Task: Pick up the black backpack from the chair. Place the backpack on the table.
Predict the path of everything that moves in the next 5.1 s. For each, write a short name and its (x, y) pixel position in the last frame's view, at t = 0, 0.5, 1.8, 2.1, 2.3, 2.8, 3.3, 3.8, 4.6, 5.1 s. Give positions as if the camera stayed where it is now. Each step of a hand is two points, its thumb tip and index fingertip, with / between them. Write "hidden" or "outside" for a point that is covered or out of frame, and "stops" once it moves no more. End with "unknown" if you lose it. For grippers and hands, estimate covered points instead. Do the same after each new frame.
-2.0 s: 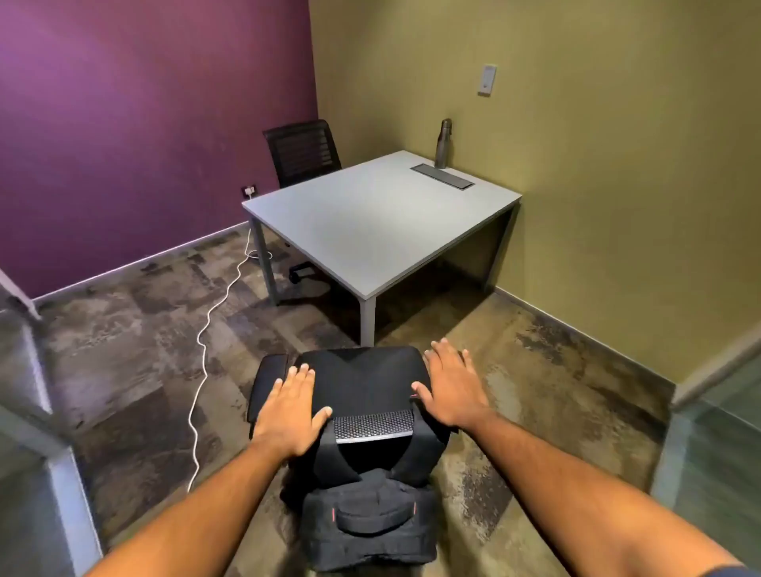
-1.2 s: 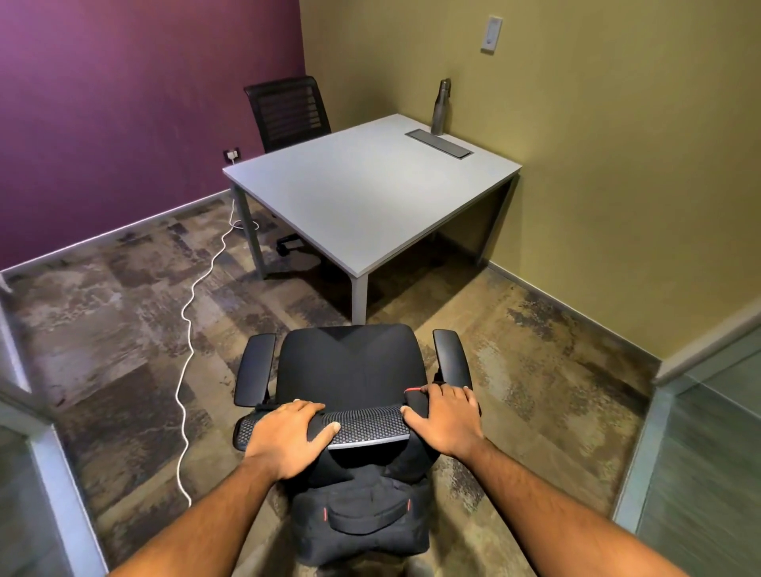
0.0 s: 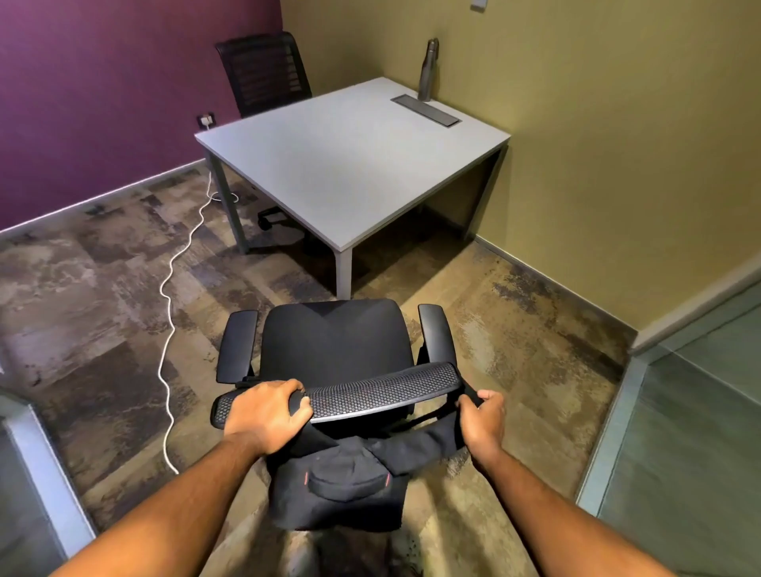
black Lenovo backpack: (342, 482) (325, 491) (303, 501) (298, 511) (301, 526) (307, 544) (362, 550) (478, 555) (598, 440) (604, 330)
left hand: (307, 397)/(300, 394) (308, 400)/(299, 398) (269, 391)/(264, 385) (223, 405)/(211, 396) (215, 444)/(208, 447) (301, 494)/(308, 491) (371, 491)/(352, 509) (487, 480)/(455, 491) (609, 383)/(586, 389) (613, 291)/(596, 298)
right hand: (460, 401)/(473, 400) (424, 424)/(453, 424) (319, 464)/(330, 493) (304, 465)/(315, 497) (304, 485)/(321, 511) (317, 497)/(325, 515) (369, 511)/(388, 519) (487, 491)/(507, 526) (610, 384)/(626, 413) (614, 295)/(627, 314)

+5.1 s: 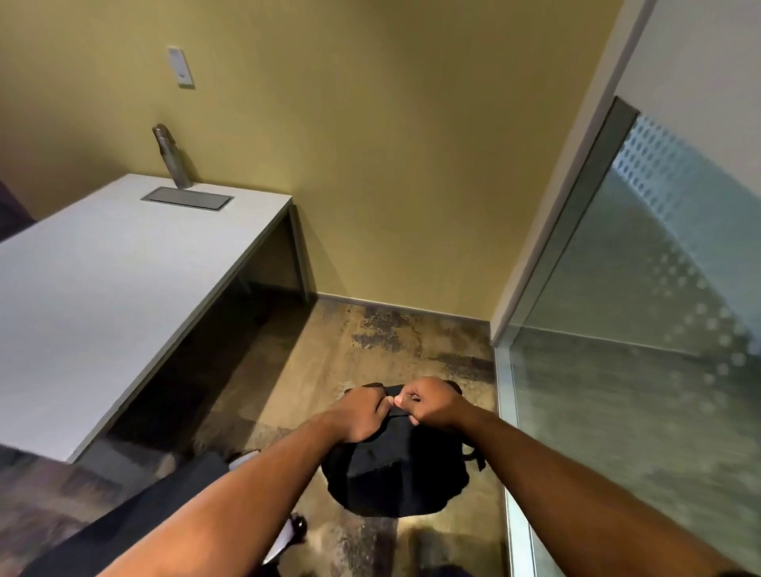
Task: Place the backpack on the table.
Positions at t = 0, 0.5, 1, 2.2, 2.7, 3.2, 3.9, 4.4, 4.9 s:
black Lenovo backpack: (396, 458) (380, 349) (349, 276) (264, 143) (222, 139) (223, 142) (228, 149) (233, 157) (233, 155)
left hand: (389, 398)/(380, 408) (371, 288)/(364, 300) (334, 219)/(331, 228) (234, 77)/(229, 85) (203, 69)/(194, 78) (209, 75)/(204, 85) (208, 91)/(206, 91) (187, 158)/(196, 182) (195, 154)/(210, 182)
right hand: (394, 398)/(413, 420) (374, 289)/(389, 304) (334, 222)/(344, 229) (238, 83)/(247, 93) (204, 73)/(213, 85) (212, 82)/(218, 91) (213, 96)/(216, 96) (203, 106)/(205, 95) (208, 108)/(208, 96)

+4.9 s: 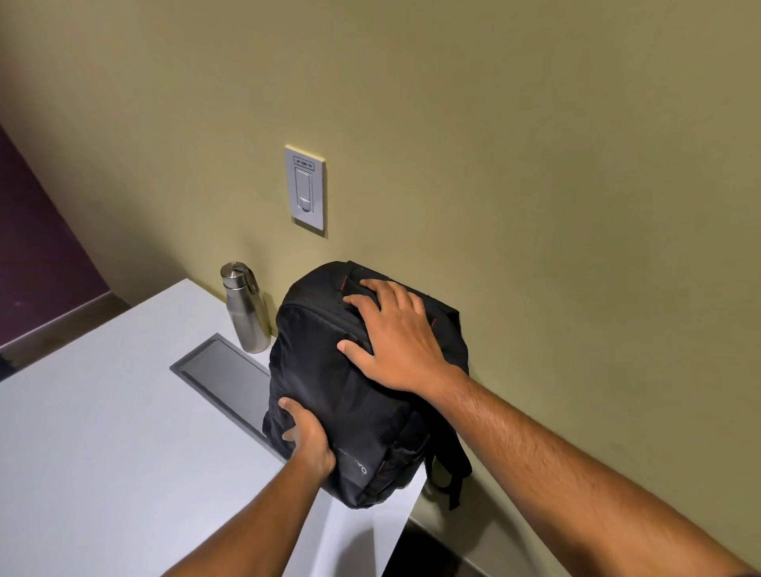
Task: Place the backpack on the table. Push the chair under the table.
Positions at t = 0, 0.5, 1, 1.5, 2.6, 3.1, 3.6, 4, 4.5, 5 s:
left hand: (277, 395)/(291, 429) (285, 384)/(295, 413) (296, 387)/(260, 360) (308, 458)/(267, 399) outside unknown
right hand: (340, 339)/(351, 295) (349, 335)/(354, 285) (338, 385)/(343, 325) (351, 469)/(353, 396) outside unknown

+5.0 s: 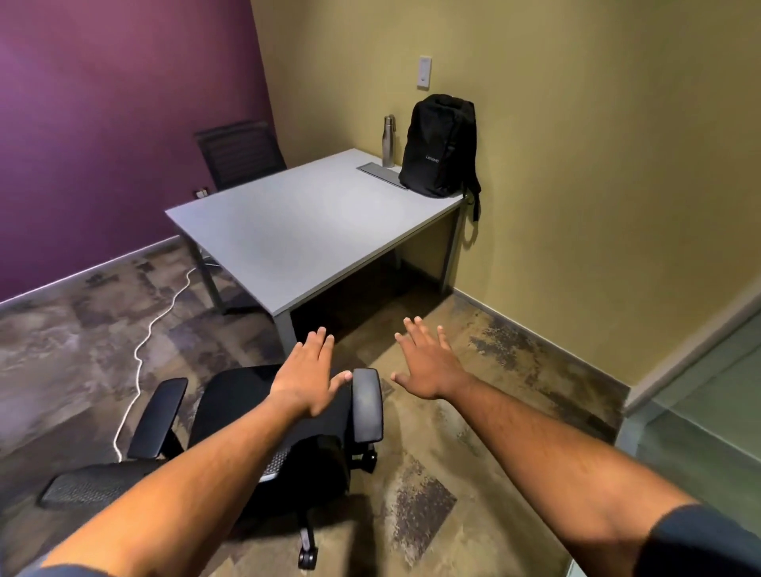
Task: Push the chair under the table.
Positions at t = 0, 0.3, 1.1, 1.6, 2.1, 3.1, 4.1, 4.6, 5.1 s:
black mesh office chair with armrests: (262, 446) (262, 446) (262, 446) (280, 437) (281, 447) (323, 512) (370, 476) (394, 443) (406, 404)
left hand: (349, 369)/(328, 332) (316, 404)/(296, 364) (144, 472)/(139, 429) (142, 482)/(141, 475) (147, 507)/(151, 491) outside (235, 533)/(246, 505) (323, 460)/(309, 449) (398, 394)/(370, 400)
right hand: (391, 372)/(399, 330) (365, 400)/(374, 354) (225, 465)/(256, 427) (200, 473)/(253, 459) (204, 496)/(257, 492) outside (306, 553)/(339, 572) (386, 467)/(411, 485) (449, 389)/(465, 398)

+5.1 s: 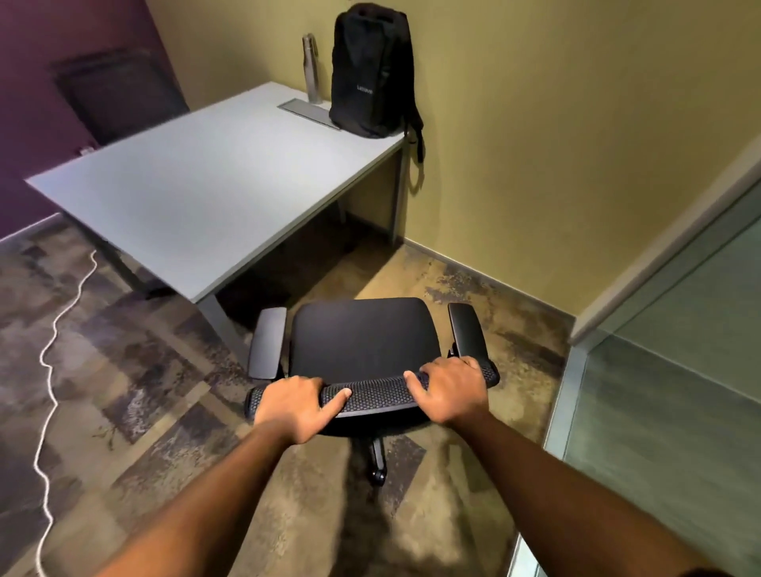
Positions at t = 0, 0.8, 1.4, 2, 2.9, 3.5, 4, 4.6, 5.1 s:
black mesh office chair with armrests: (366, 370) (388, 254) (421, 217) (412, 191) (411, 171) (389, 172) (370, 174) (358, 165) (349, 169)
left hand: (348, 390)/(317, 397) (385, 263)/(355, 286) (423, 223)/(396, 244) (417, 188)/(396, 216) (418, 170)/(397, 199) (381, 175)/(361, 193) (362, 171)/(344, 197) (347, 162)/(333, 187) (336, 168)/(317, 185)
right hand: (407, 372)/(426, 375) (420, 245)/(428, 256) (440, 205)/(440, 213) (427, 174)/(425, 183) (416, 153)/(412, 162) (397, 167)/(403, 173) (378, 159)/(379, 167) (363, 150)/(365, 159) (354, 154)/(358, 161)

